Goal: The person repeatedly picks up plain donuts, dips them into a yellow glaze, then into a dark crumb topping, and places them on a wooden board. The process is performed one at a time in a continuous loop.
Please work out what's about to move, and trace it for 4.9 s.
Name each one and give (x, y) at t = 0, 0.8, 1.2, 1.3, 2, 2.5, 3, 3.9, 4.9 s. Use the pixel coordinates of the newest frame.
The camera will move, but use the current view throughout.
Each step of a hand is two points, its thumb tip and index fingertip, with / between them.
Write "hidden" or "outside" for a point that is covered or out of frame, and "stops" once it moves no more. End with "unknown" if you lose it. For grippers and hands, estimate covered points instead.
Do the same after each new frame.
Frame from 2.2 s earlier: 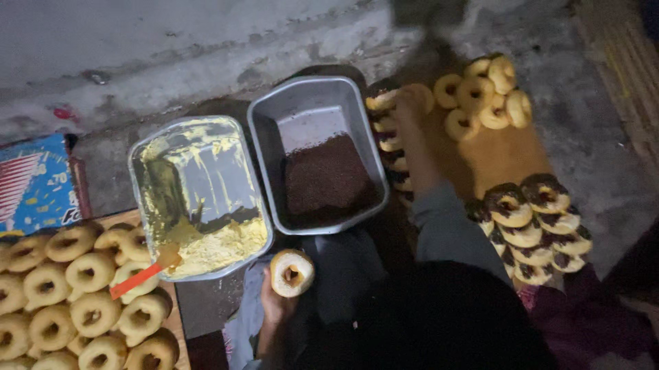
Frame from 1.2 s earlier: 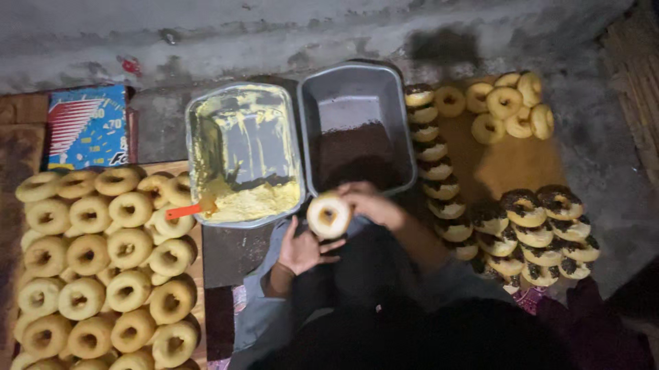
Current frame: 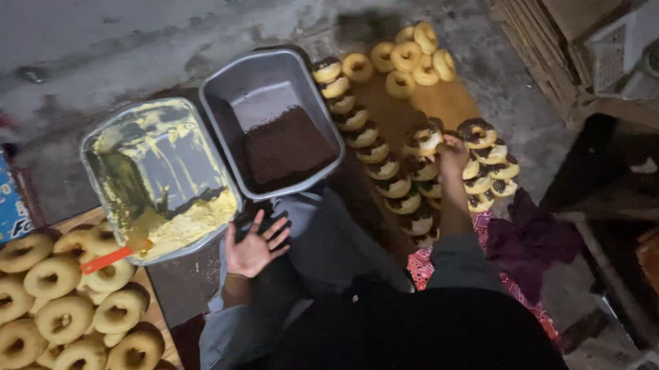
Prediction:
glazed ring donut: (424, 139) (416, 153) (405, 150) stops
golden ring donut: (357, 68) (357, 68) (357, 68) (357, 68) (357, 68) (355, 74) (368, 91) (251, 251) (200, 262)
golden ring donut: (401, 84) (401, 84) (401, 84) (401, 84) (401, 84) (395, 89) (400, 98) (286, 233) (177, 228)
left hand: (229, 222)/(262, 212) (233, 223)/(268, 211) (233, 223)/(267, 211) (233, 222)/(267, 210) (228, 227)/(262, 212) (225, 230)/(258, 213) (225, 226)/(259, 209) (234, 267)/(246, 246) (160, 290)/(176, 263)
right hand: (438, 143)/(442, 134) (426, 155)/(433, 145) (407, 165)/(428, 132) (405, 162)/(427, 130) (374, 103)/(398, 77) (365, 83)/(383, 65) (373, 96)/(388, 79) (284, 236)/(279, 219) (185, 253)/(167, 250)

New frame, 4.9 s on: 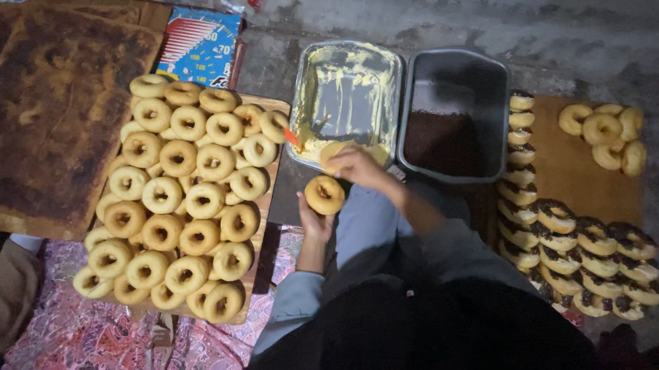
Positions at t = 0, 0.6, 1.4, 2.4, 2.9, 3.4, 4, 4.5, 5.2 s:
golden ring donut: (324, 194) (318, 200) (355, 209) (386, 208) (389, 208) (392, 214) (394, 211) (396, 209) (428, 151)
golden ring donut: (338, 157) (324, 191) (376, 200) (424, 175) (440, 134) (441, 157) (575, 198) (561, 203) (561, 203)
left hand: (298, 194)/(318, 182) (302, 191)/(320, 181) (334, 200)/(357, 189) (364, 198)/(382, 188) (367, 198)/(385, 193) (370, 203)/(387, 200) (371, 198)/(387, 196) (377, 195)/(399, 197) (377, 176)/(406, 182)
right hand: (337, 179)/(328, 168) (335, 200)/(327, 188) (379, 222)/(381, 199) (407, 200)/(413, 179) (434, 147)/(435, 132) (458, 155)/(451, 147) (606, 204)/(601, 201) (528, 197)/(520, 190) (426, 147)/(427, 140)

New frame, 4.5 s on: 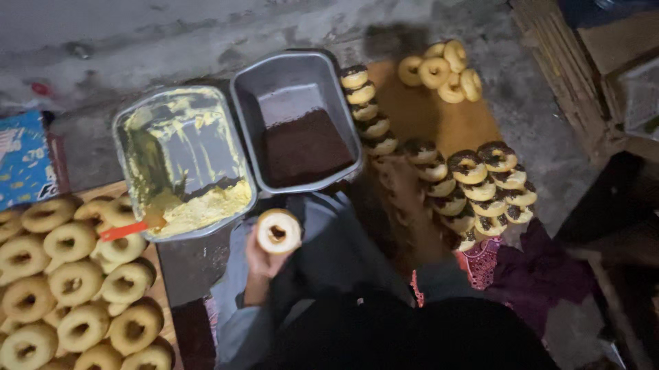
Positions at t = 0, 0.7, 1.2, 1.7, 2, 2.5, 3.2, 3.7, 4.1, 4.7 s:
golden ring donut: (278, 232) (292, 160) (338, 153) (423, 132) (415, 132) (409, 132) stops
golden ring donut: (412, 71) (412, 71) (412, 71) (412, 71) (412, 71) (412, 71) (412, 71) (413, 84) (413, 81) (271, 233)
golden ring donut: (435, 72) (435, 72) (435, 72) (435, 72) (435, 72) (435, 72) (435, 72) (437, 82) (439, 92) (283, 219)
left hand: (256, 227)/(281, 217) (242, 213)/(271, 206) (243, 211)/(274, 203) (243, 208)/(278, 200) (246, 207)/(279, 199) (242, 206)/(278, 196) (243, 209)/(276, 196) (243, 207)/(275, 195) (247, 203)/(281, 194) (252, 231)/(273, 217)
right hand: (388, 164)/(382, 158) (289, 156)/(289, 148) (360, 143)/(356, 138) (439, 124)/(442, 118) (430, 123)/(433, 121) (416, 144)/(427, 119) (416, 87)/(437, 73) (416, 86)/(432, 75) (404, 97)/(419, 85) (282, 215)/(282, 196)

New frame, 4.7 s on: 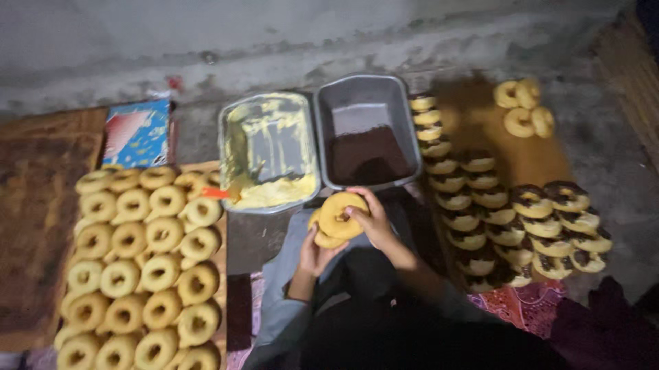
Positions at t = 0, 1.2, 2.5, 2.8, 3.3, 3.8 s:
golden ring donut: (325, 230) (260, 230) (285, 229) (263, 240) (264, 239) (292, 228)
golden ring donut: (343, 215) (266, 188) (294, 226) (258, 220) (260, 235) (301, 212)
left hand: (310, 224)/(329, 216) (231, 237)/(245, 221) (278, 244)/(276, 224) (238, 246)/(251, 228) (242, 242)/(260, 226) (270, 231)/(285, 217)
right hand: (343, 211)/(346, 194) (258, 203)/(249, 193) (290, 223)/(290, 210) (269, 233)/(256, 220) (265, 250)/(255, 232) (301, 233)/(288, 216)

